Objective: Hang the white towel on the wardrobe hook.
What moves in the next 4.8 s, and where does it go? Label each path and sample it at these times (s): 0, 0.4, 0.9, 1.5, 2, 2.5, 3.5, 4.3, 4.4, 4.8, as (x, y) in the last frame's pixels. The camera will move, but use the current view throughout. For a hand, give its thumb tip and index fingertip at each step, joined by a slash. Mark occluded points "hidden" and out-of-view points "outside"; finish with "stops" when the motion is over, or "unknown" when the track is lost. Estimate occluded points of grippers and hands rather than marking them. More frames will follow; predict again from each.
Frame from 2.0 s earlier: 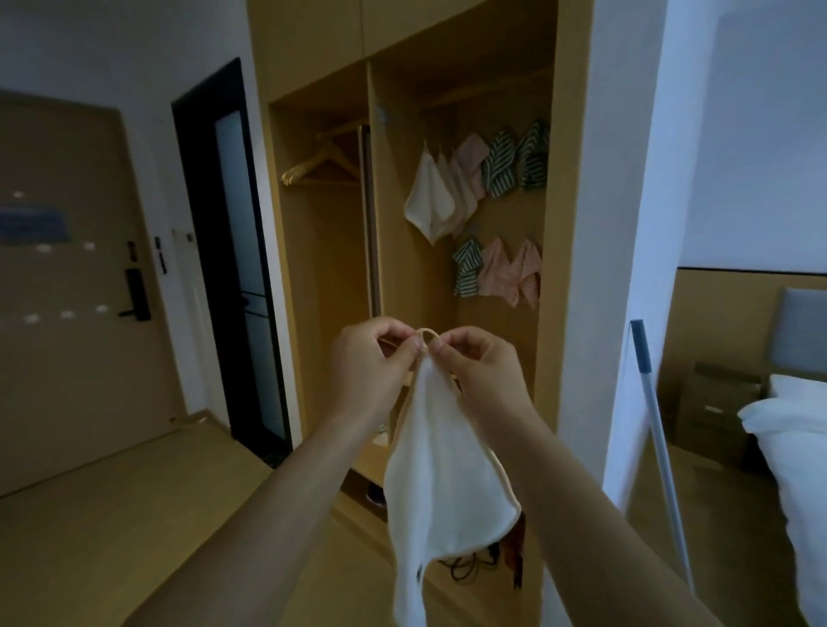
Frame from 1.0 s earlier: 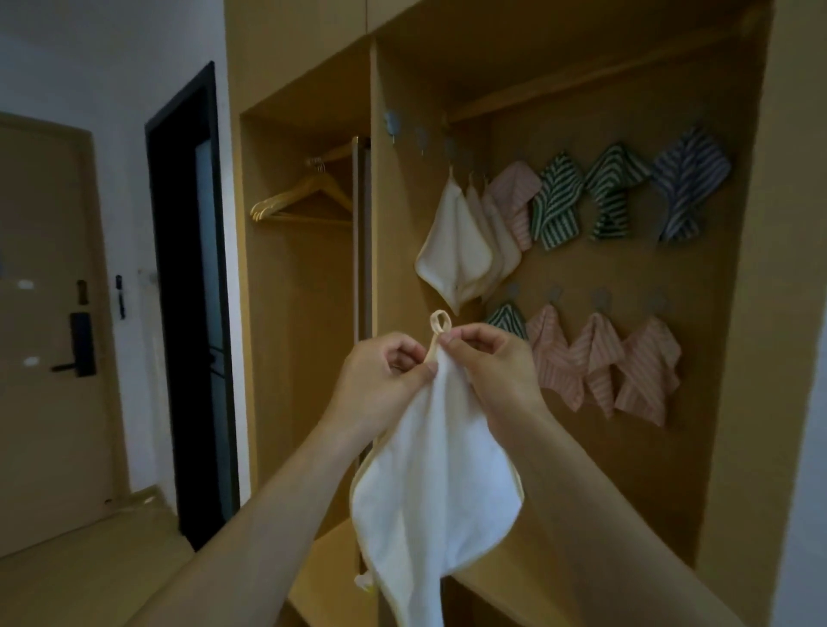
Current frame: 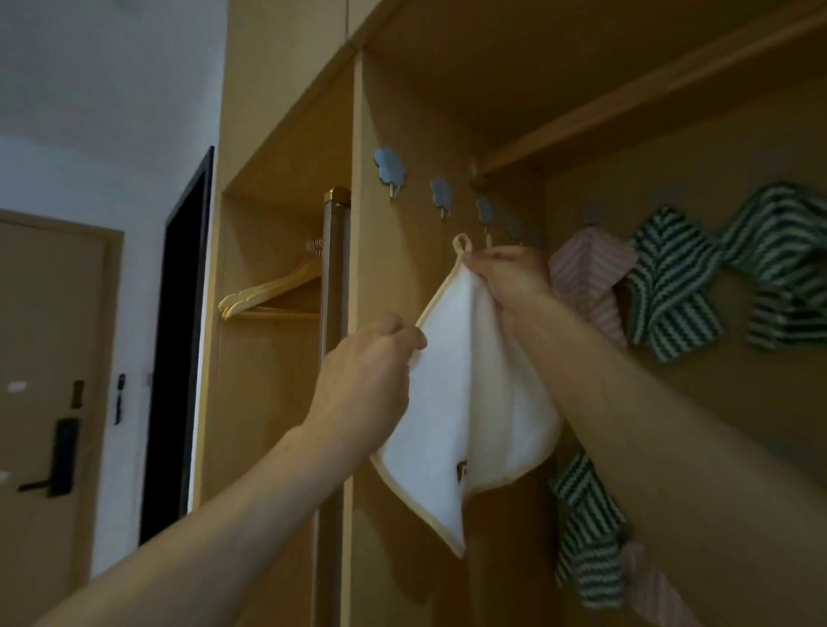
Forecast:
white towel with yellow trim: (465, 394) (453, 353) (451, 362) (455, 371) (429, 366) (410, 425) (410, 425) hidden hidden hidden
left hand: (410, 354)/(434, 330) (396, 324)/(418, 307) (397, 330)/(422, 302) (408, 348)/(426, 315) (401, 433)/(399, 373) outside/(415, 527) unknown
right hand: (461, 254)/(469, 254) (449, 219)/(457, 224) (445, 226)/(463, 235) (486, 337)/(488, 350) (509, 422)/(500, 435) outside/(526, 625) unknown

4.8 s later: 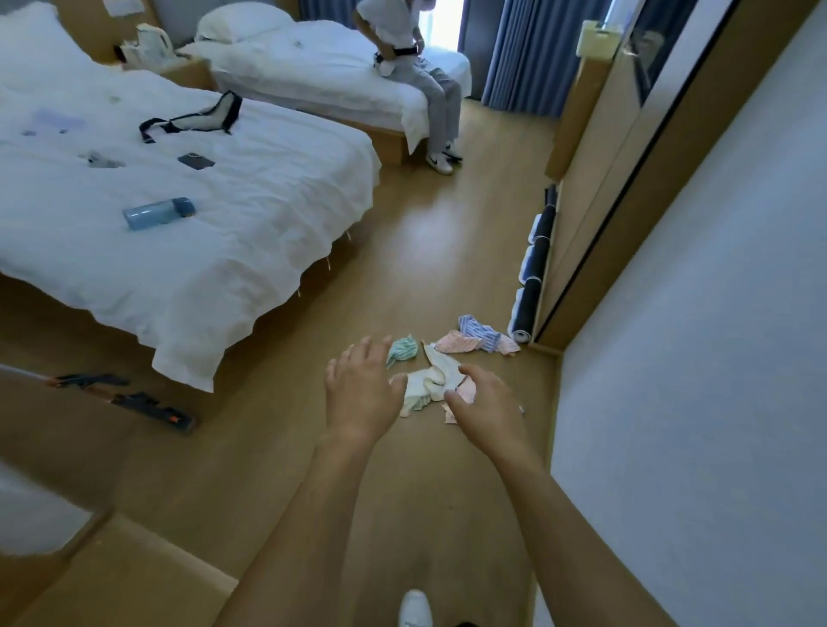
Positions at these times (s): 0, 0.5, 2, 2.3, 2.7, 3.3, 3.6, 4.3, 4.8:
white towel with yellow trim: (443, 371) (443, 371) (443, 371) (443, 366) (443, 350) (433, 258) (421, 204) (199, 162) outside
left hand: (403, 368)/(387, 330) (450, 304)/(442, 286) (439, 361)/(434, 356) (442, 355)/(436, 351) (438, 339)/(438, 337) (427, 251)/(428, 245) (405, 198)/(405, 198) (77, 95)/(83, 106) unknown
right hand: (449, 389)/(458, 365) (498, 328)/(504, 316) (450, 363)/(451, 361) (450, 353)/(447, 348) (441, 337)/(436, 338) (431, 258)/(432, 249) (422, 191)/(432, 186) (226, 97)/(221, 98) outside

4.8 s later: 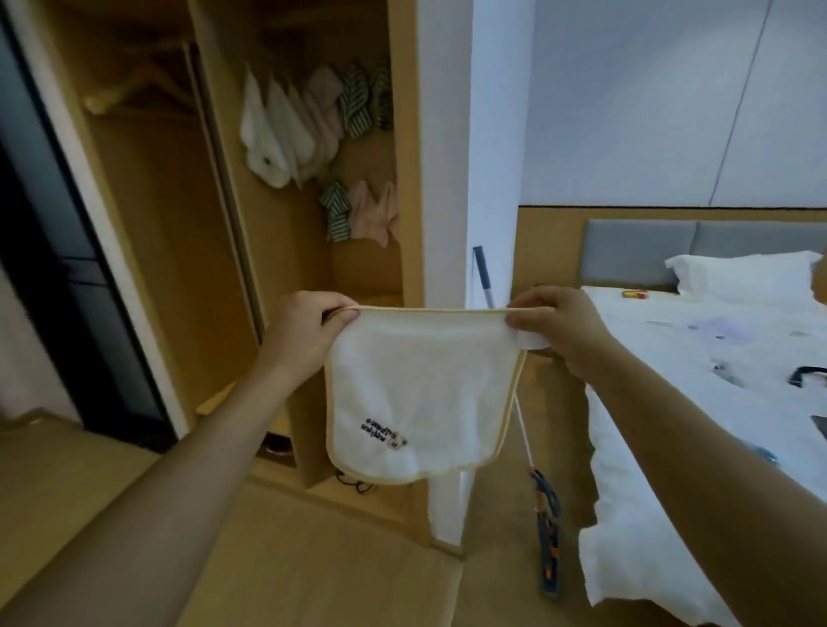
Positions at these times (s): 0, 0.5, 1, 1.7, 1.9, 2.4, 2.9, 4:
white towel with yellow trim: (420, 390) (320, 302) (301, 253) (255, 189) (251, 171) (244, 138) (237, 138) (250, 135)
left hand: (355, 309)/(365, 309) (249, 284)/(244, 297) (262, 228)/(265, 233) (246, 123)/(247, 127) (235, 101)/(232, 101) (220, 54)/(222, 55) (211, 40)/(212, 36) (239, 136)/(231, 118)
right hand: (507, 318)/(508, 310) (345, 210)/(347, 215) (284, 182)/(283, 184) (249, 129)/(249, 134) (234, 103)/(237, 109) (227, 57)/(232, 60) (219, 51)/(224, 51) (292, 135)/(292, 128)

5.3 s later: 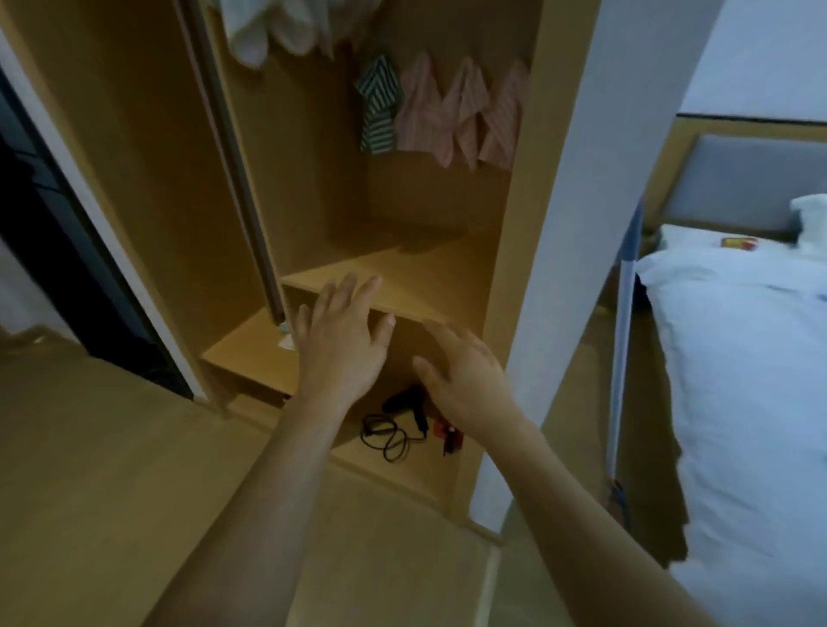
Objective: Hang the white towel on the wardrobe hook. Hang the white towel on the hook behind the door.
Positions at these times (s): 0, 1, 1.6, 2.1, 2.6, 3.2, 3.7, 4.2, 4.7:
left hand: (390, 309)/(374, 268) outside unknown
right hand: (416, 354)/(428, 314) outside unknown

